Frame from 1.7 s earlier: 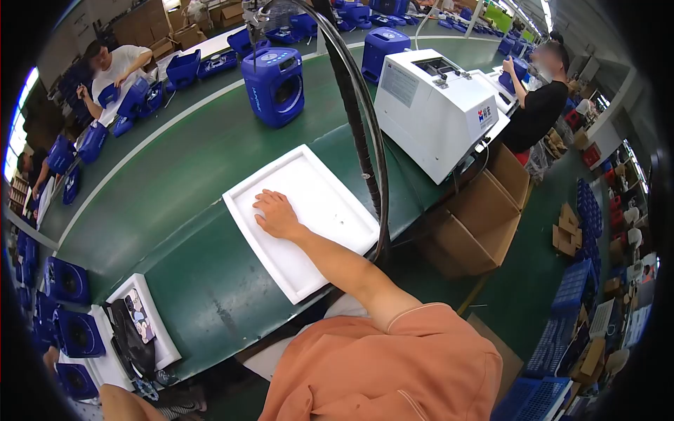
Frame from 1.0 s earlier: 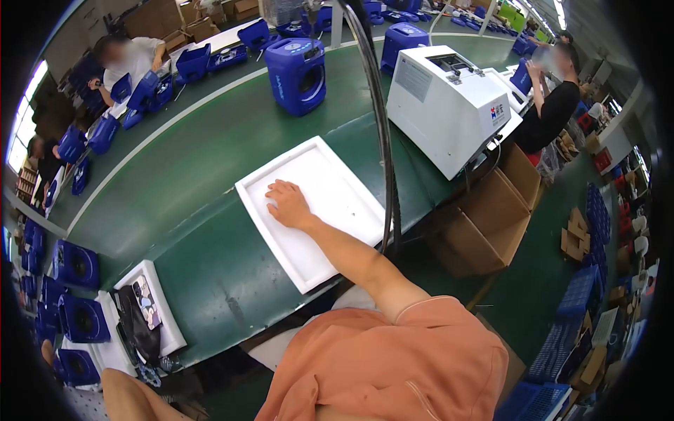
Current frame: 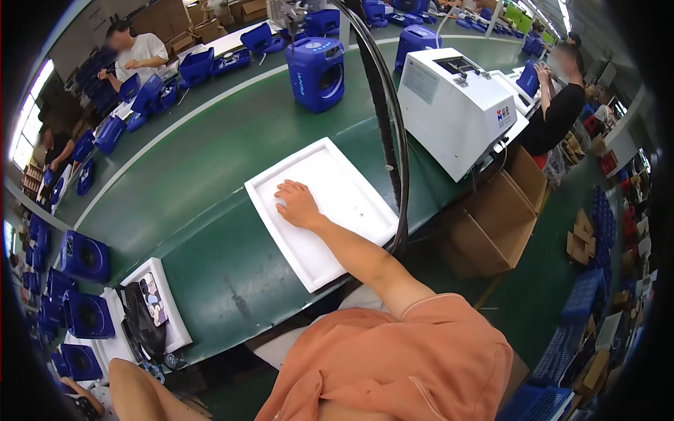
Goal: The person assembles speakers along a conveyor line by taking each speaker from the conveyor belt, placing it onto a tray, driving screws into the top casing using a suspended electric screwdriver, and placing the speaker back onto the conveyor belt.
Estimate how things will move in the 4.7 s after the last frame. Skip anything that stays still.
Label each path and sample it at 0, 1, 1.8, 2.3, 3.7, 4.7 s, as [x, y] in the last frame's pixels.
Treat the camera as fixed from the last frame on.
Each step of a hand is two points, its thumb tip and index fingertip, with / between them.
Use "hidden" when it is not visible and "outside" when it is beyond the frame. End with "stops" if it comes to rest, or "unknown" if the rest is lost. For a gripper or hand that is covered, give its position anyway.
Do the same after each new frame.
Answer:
blue speaker: [84, 256] [84, 256] [87, 246] [203, 161] [283, 166] [279, 163]
suspended electric screwdriver: [293, 15] hidden hidden hidden [210, 57] [167, 130]
left hand: [195, 299]/[181, 275] [116, 244]/[113, 246] [83, 240]/[90, 258] [187, 186]/[194, 173] [259, 149]/[234, 137] [264, 150]/[231, 143]
right hand: [277, 207]/[276, 198] [279, 205]/[275, 196] [276, 206]/[272, 197] [248, 130]/[249, 115] outside outside

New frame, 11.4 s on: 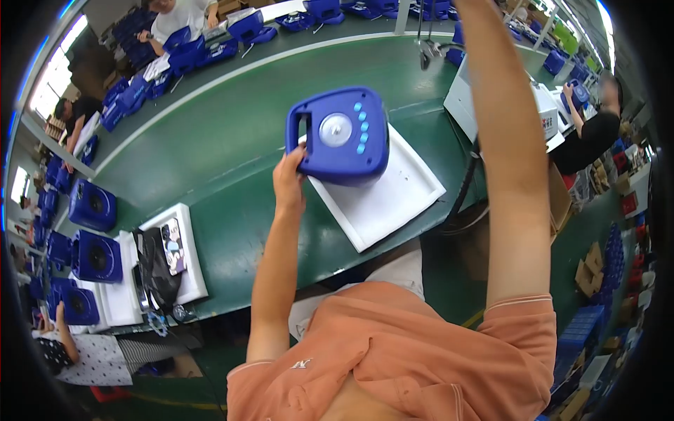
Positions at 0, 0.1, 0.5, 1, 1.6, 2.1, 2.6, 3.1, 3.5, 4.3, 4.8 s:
blue speaker: hidden [333, 158] [278, 177] [279, 77] [301, 70] stops
blue speaker: [93, 205] [93, 205] [93, 205] [93, 205] [93, 205] [93, 205] [93, 205] [93, 205] [93, 205] [115, 185] [217, 133]

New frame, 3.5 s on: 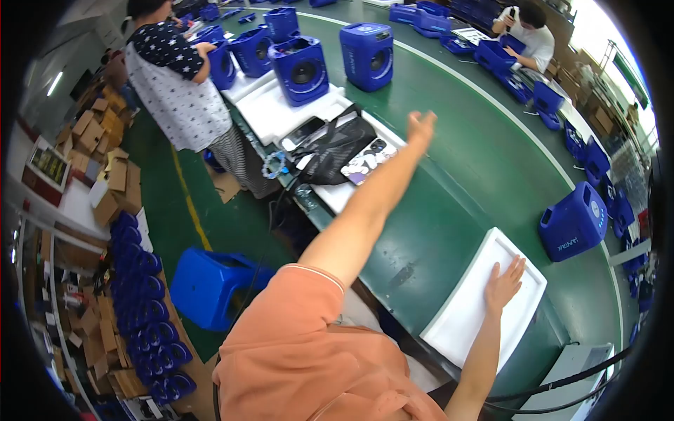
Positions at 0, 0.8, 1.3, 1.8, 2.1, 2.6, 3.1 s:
blue speaker: [366, 56] [380, 62] [516, 187] [549, 308] stops
left hand: [435, 114]/[423, 114] [377, 38]/[378, 59] [505, 150]/[499, 180] [556, 296]/[535, 302] [488, 310]/[499, 264] [473, 322]/[491, 285] unknown
right hand: [498, 268]/[519, 256] [504, 269]/[517, 263] [513, 274]/[520, 271] [568, 335]/[568, 317] unknown

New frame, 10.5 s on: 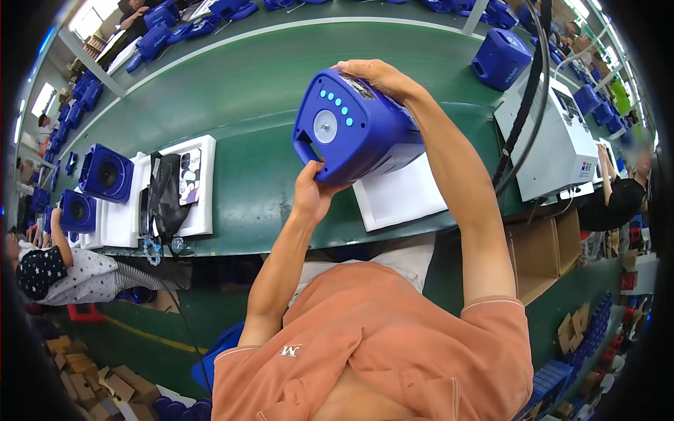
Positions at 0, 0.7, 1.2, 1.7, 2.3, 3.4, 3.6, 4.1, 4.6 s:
blue speaker: [356, 128] [317, 107] [329, 45] [344, 34] [378, 30] stops
left hand: [321, 161]/[337, 154] [306, 117]/[307, 106] [266, 128]/[250, 124] [267, 138]/[253, 130] [270, 138]/[257, 129] [337, 142]/[331, 120] [331, 135]/[328, 121] [325, 133]/[327, 124] [324, 136]/[327, 125]
right hand: [338, 66]/[331, 75] [362, 69]/[365, 51] [371, 13]/[366, 18] [352, 18]/[362, 37] [353, 121]/[366, 97] [354, 116]/[372, 96] [353, 116]/[370, 96] stops

